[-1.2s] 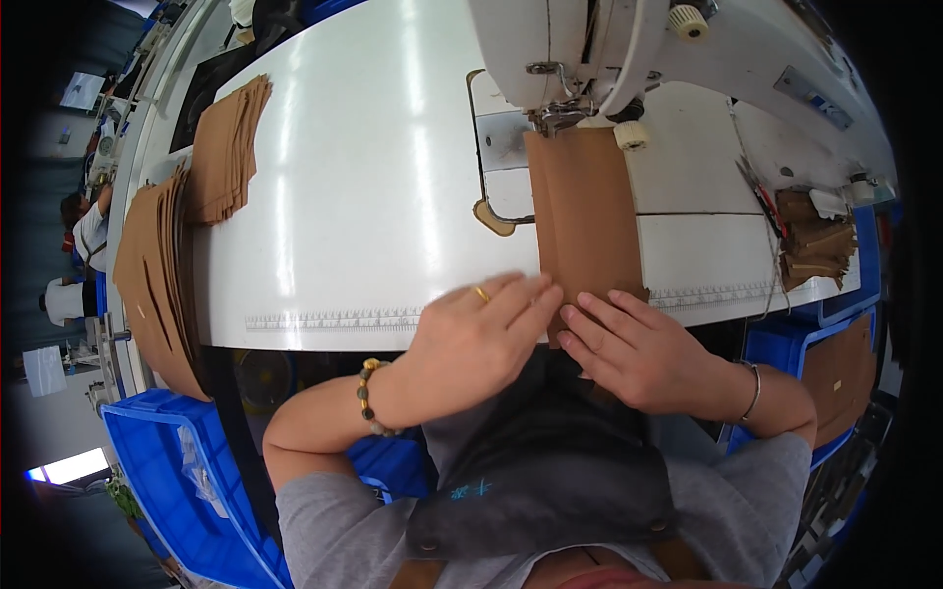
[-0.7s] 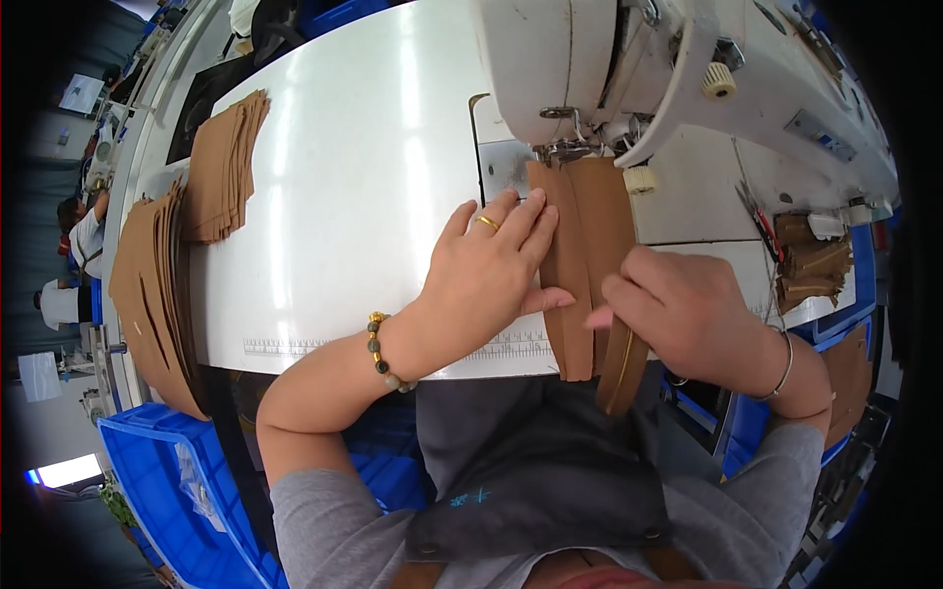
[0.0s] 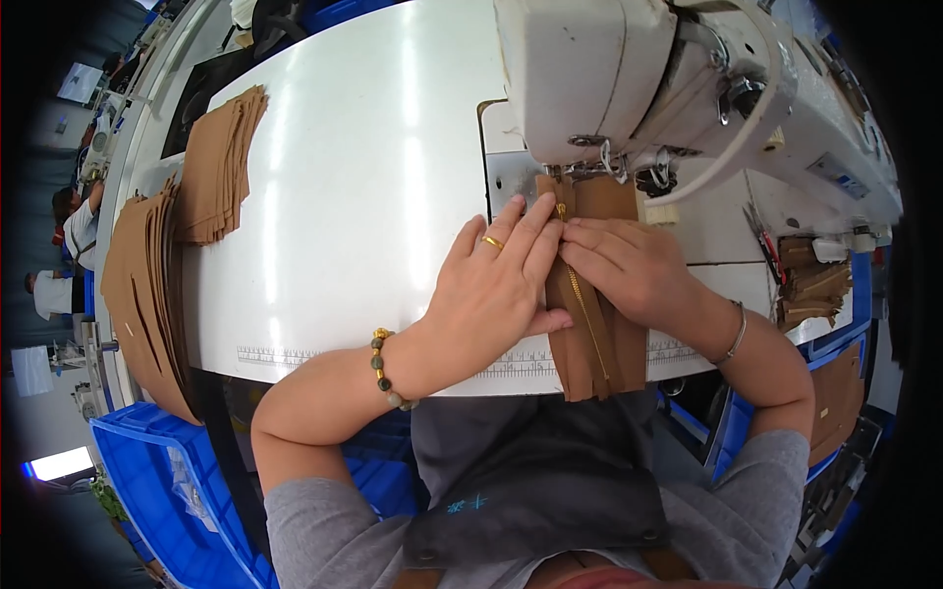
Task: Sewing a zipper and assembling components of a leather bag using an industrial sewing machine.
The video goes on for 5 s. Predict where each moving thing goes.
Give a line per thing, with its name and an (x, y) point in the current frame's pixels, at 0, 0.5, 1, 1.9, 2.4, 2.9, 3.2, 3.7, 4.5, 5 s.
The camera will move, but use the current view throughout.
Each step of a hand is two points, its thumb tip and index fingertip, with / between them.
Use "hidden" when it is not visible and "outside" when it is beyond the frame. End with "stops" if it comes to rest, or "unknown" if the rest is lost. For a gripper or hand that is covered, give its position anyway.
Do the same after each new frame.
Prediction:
brown rectangular fabric lining: (607, 302) (603, 299) (605, 301) (602, 302) (608, 310) (612, 301) (613, 302) (614, 272) (610, 282) (604, 280)
left hand: (560, 316)/(551, 220) (550, 314)/(547, 221) (551, 316)/(550, 219) (552, 302)/(545, 204) (556, 311)/(555, 209) (565, 301)/(557, 204) (565, 300)/(559, 205) (548, 297)/(578, 243) (551, 374)/(579, 332) (557, 395)/(576, 361)
right hand: (582, 268)/(572, 247) (580, 263)/(569, 232) (580, 265)/(569, 215) (579, 263)/(572, 206) (588, 276)/(580, 219) (592, 262)/(584, 207) (592, 257)/(583, 204) (595, 368)/(599, 327) (591, 368)/(598, 348) (572, 303)/(560, 220)

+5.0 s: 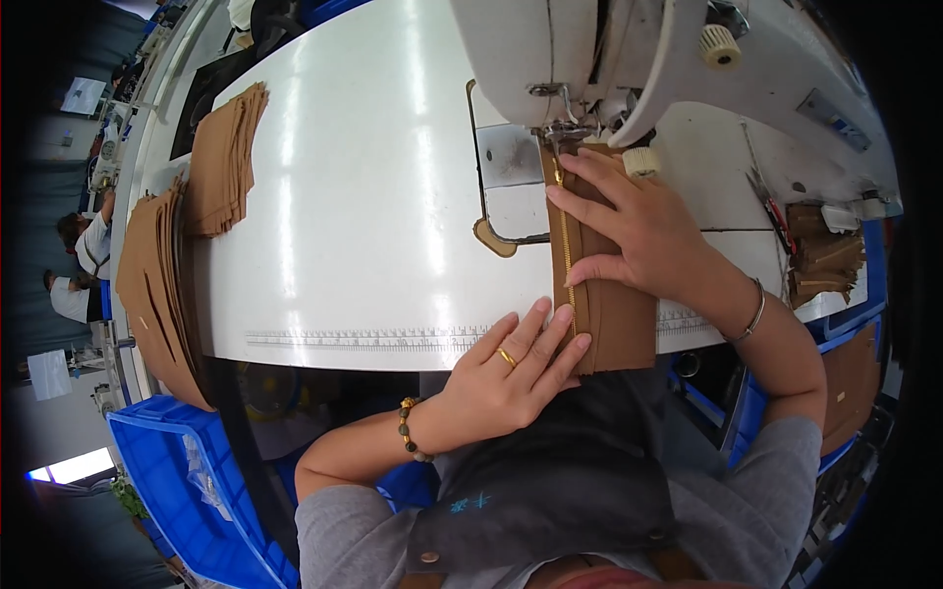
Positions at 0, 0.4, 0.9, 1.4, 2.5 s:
brown zipper with gold teeth: (567, 250) (576, 246) (577, 238) (569, 252) (571, 319)
brown rectangular fabric lining: (604, 250) (601, 255) (602, 245) (600, 253) (639, 334)
curved brown leather panel with slot: (144, 294) (144, 294) (147, 296) (248, 335) (523, 325)
left hand: (561, 372)/(578, 335) (340, 321)/(318, 291) (173, 317)/(171, 316) (261, 325)/(239, 266) (538, 234)/(548, 175)
right hand: (572, 275)/(555, 191) (582, 284)/(563, 189) (586, 274)/(570, 180) (575, 282)/(563, 189) (586, 255)/(564, 204)

